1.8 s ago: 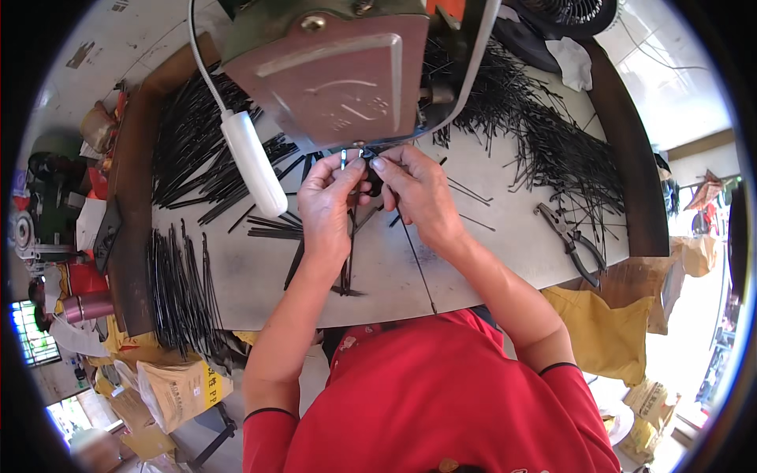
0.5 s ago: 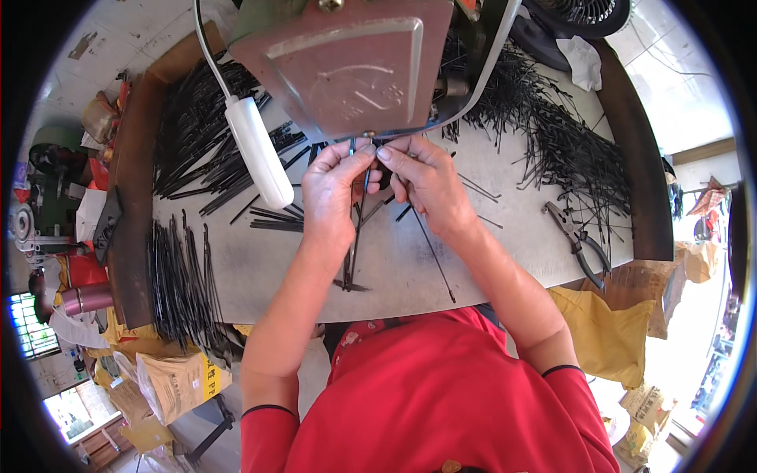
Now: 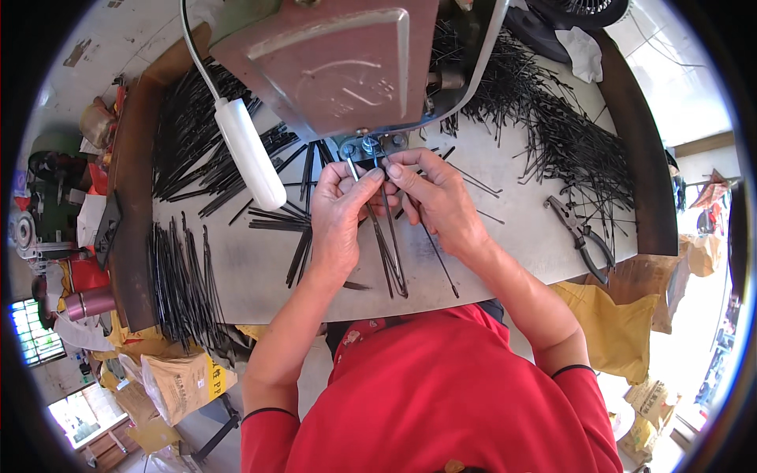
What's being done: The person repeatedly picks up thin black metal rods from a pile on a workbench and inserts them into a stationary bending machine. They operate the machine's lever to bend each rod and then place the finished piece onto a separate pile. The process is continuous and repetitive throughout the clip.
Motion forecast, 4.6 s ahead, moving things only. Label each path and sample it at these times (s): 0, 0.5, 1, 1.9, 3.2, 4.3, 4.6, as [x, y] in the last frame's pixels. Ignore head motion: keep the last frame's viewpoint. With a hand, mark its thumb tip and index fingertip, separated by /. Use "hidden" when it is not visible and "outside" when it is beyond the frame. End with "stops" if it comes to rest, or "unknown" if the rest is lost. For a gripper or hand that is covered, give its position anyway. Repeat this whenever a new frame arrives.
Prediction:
hinged black umbrella rib assembly: [381, 231] [391, 230] [391, 220] [334, 256] hidden hidden hidden
long thin black rod: [423, 229] [429, 229] [426, 220] [389, 258] hidden hidden hidden
short hooked wire: [484, 214] [484, 214] [484, 214] [484, 214] [442, 242] hidden hidden
short black metal strut: hidden hidden hidden hidden [329, 208] [355, 165] [356, 164]
left hand: [376, 171]/[365, 175] [380, 163]/[363, 170] [375, 149]/[360, 157] [327, 189]/[312, 189] [330, 217]/[329, 199] [363, 156]/[361, 142] [364, 158]/[365, 145]
right hand: [397, 168]/[390, 173] [398, 170]/[388, 176] [390, 158]/[383, 167] [367, 213]/[354, 207] [457, 234]/[457, 223] [395, 172]/[394, 156] [394, 176]/[395, 160]

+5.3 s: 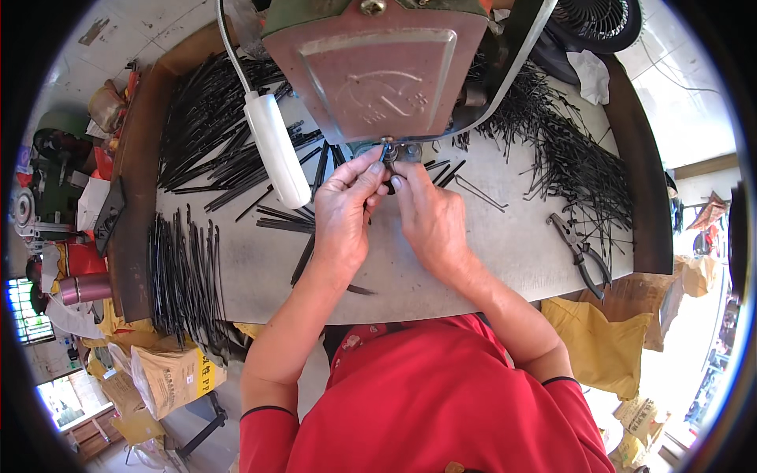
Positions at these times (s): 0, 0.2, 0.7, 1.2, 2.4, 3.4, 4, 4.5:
short black metal strut: [374, 171] [377, 174] [387, 180] [397, 188] [412, 191] [404, 188] stops
black channel-shaped umbrella rib: hidden hidden hidden hidden [353, 219] [368, 221] stops
left hand: [380, 168]/[380, 153] [379, 162]/[379, 148] [378, 158]/[382, 147] [385, 178]/[386, 172] [369, 163]/[370, 156] [380, 162]/[378, 149] stops
right hand: [402, 187]/[402, 171] [400, 180]/[402, 169] [408, 177]/[405, 172] [430, 193]/[420, 183] [408, 173]/[396, 177] [401, 170]/[391, 167] stops

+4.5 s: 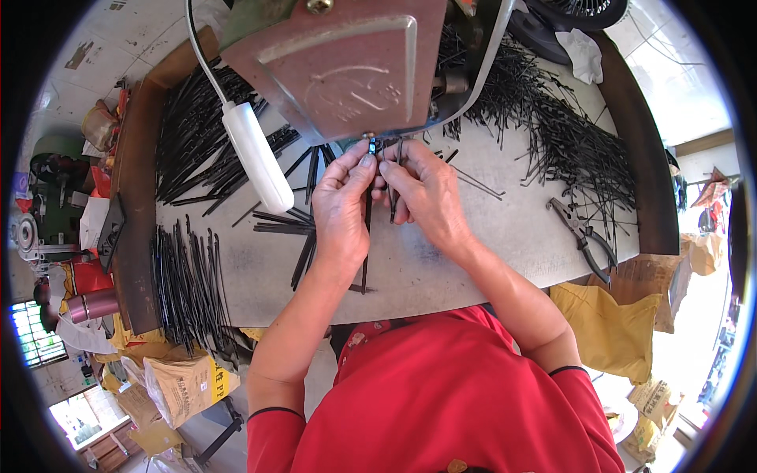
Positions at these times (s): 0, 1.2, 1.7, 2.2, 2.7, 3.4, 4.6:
black channel-shaped umbrella rib: [368, 219] [352, 232] [367, 154] [376, 141] [375, 143] [374, 142] [367, 140]
left hand: [371, 159]/[369, 146] [357, 221]/[348, 200] [323, 168]/[313, 166] [338, 154]/[325, 156] unknown
right hand: [389, 166]/[386, 166] [359, 197]/[365, 184] [423, 136]/[416, 138] [438, 130]/[425, 134] [438, 136]/[423, 136] [435, 136]/[422, 134] [441, 112]/[425, 116]

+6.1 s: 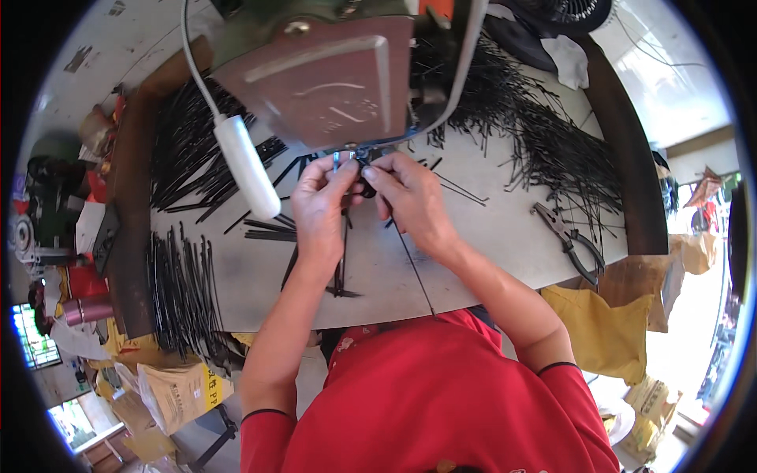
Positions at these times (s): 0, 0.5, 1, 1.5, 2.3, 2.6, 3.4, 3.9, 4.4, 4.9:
black channel-shaped umbrella rib: [343, 231] [346, 227] [349, 226] [349, 228] [374, 241] [378, 239] [378, 228] [368, 234] [361, 238] [239, 304]
long thin black rod: [402, 240] [403, 236] [409, 232] [406, 231] [420, 235] [425, 233] [415, 229] [409, 235] [407, 235] [260, 309]
left hand: [351, 164]/[349, 159] [357, 159]/[354, 155] [359, 158]/[354, 155] [357, 160]/[355, 157] [369, 176]/[355, 182] [371, 172]/[356, 180] [362, 164]/[350, 168] [362, 165]/[350, 174] [358, 166]/[344, 174] [238, 240]/[228, 233]
right hand: [373, 173]/[373, 182] [376, 162]/[372, 168] [374, 160]/[368, 163] [373, 160]/[368, 166] [386, 176]/[378, 179] [389, 175]/[380, 183] [378, 162]/[371, 172] [376, 166]/[368, 177] [374, 168]/[365, 178] [419, 201]/[417, 202]

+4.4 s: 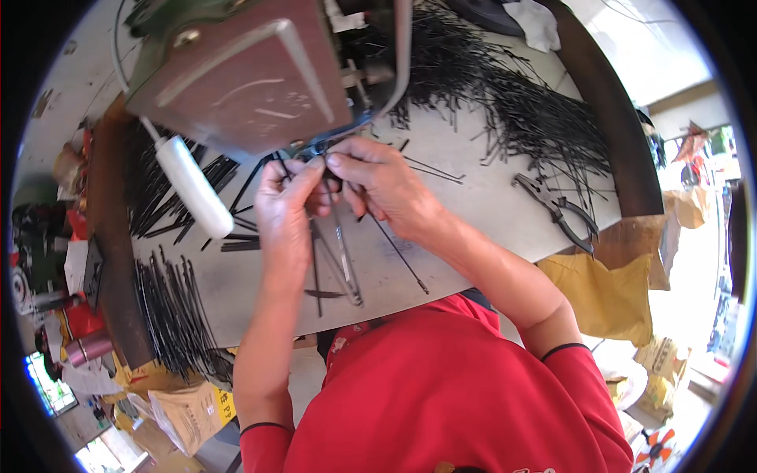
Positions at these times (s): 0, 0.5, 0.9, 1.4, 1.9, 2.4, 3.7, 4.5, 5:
black channel-shaped umbrella rib: [332, 236] [224, 321] hidden hidden hidden hidden hidden hidden hidden
long thin black rod: [381, 227] [245, 322] hidden hidden hidden hidden hidden hidden hidden
short hooked wire: [436, 169] [435, 172] [433, 174] [442, 166] [449, 180] [397, 193] hidden hidden [347, 184]
short black metal strut: hidden hidden [278, 271] [311, 234] [324, 201] [335, 190] [314, 173] [338, 184] [356, 192]
left hand: [319, 162]/[306, 172] [212, 257]/[203, 250] [266, 251]/[261, 240] [298, 270]/[293, 263] [317, 239]/[322, 227] [325, 196]/[319, 183] [314, 164]/[316, 151] [316, 160]/[317, 152] [330, 189]/[334, 182]
right hand: [336, 162]/[328, 173] [389, 189]/[389, 191] [454, 176]/[457, 172] [459, 173]/[461, 167] [459, 185]/[452, 177] [402, 193]/[397, 189] [349, 173]/[350, 159] [350, 167]/[349, 164] [387, 182]/[378, 169]

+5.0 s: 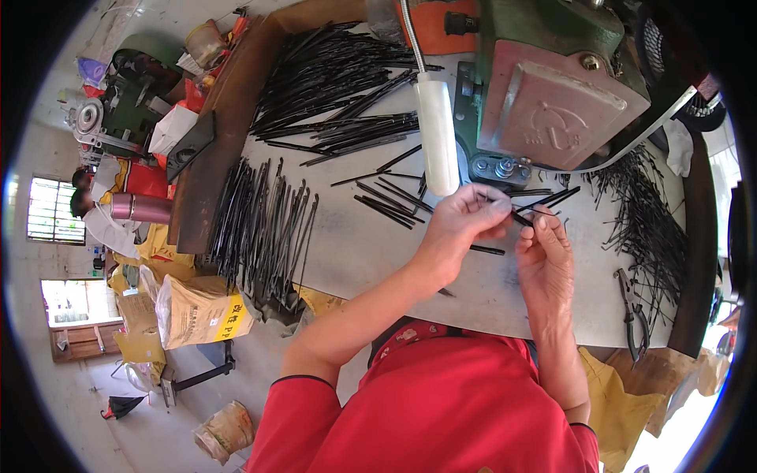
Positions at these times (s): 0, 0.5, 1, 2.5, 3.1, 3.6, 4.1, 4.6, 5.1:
short hooked wire: [535, 210] [566, 261] [526, 233] hidden hidden hidden hidden hidden hidden
short black metal strut: [516, 216] [527, 262] [509, 236] [514, 207] [517, 206] [518, 207] [509, 201] hidden hidden
black channel-shaped umbrella rib: hidden hidden [471, 231] [464, 222] [463, 234] [477, 229] [483, 238] [488, 206] [503, 162]
left hand: [498, 203]/[499, 198] [316, 157]/[327, 147] [482, 238]/[480, 217] [492, 174]/[491, 161] [496, 170]/[490, 160] [498, 186]/[489, 174] [487, 218]/[485, 205] [468, 219]/[466, 196] [465, 159]/[455, 155]
right hand: [544, 223]/[540, 208] [554, 244]/[547, 236] [530, 223]/[520, 215] [516, 180]/[505, 187] [512, 182]/[508, 188] [513, 181]/[507, 190] [505, 195]/[503, 195] [519, 190]/[512, 189] [559, 176]/[545, 177]

